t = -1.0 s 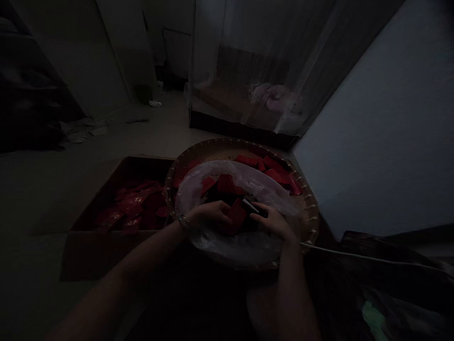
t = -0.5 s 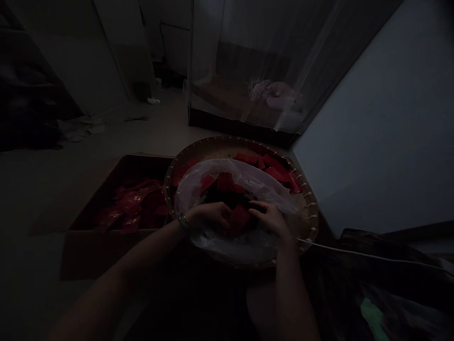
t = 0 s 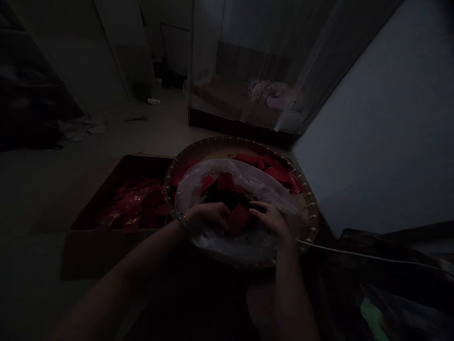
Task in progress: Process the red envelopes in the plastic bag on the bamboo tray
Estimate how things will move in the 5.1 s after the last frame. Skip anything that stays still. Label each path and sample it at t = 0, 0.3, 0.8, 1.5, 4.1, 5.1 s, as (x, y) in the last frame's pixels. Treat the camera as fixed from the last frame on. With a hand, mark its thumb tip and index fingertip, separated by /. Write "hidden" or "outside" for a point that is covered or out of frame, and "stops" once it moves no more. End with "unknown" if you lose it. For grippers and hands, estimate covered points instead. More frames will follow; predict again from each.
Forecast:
red envelope: (238, 219) (240, 215) (237, 219) (237, 209) hidden (237, 206)
corded handheld heat sealer: (258, 208) (262, 208) (258, 207) (261, 205) (261, 212) (266, 220)
left hand: (230, 233)/(237, 229) (229, 231)/(234, 228) (231, 233)/(236, 228) (228, 220)/(232, 216) unknown
right hand: (250, 210)/(248, 203) (255, 210)/(253, 201) (250, 210)/(249, 202) (257, 210)/(256, 201) (248, 207)/(248, 199) (240, 206)/(237, 201)

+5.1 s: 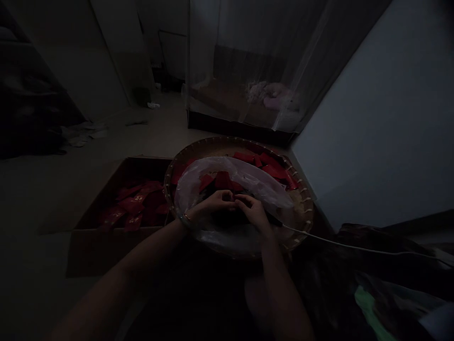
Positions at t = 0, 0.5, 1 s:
right hand: (236, 201)/(234, 197) (232, 207)/(234, 197) (230, 210)/(234, 198)

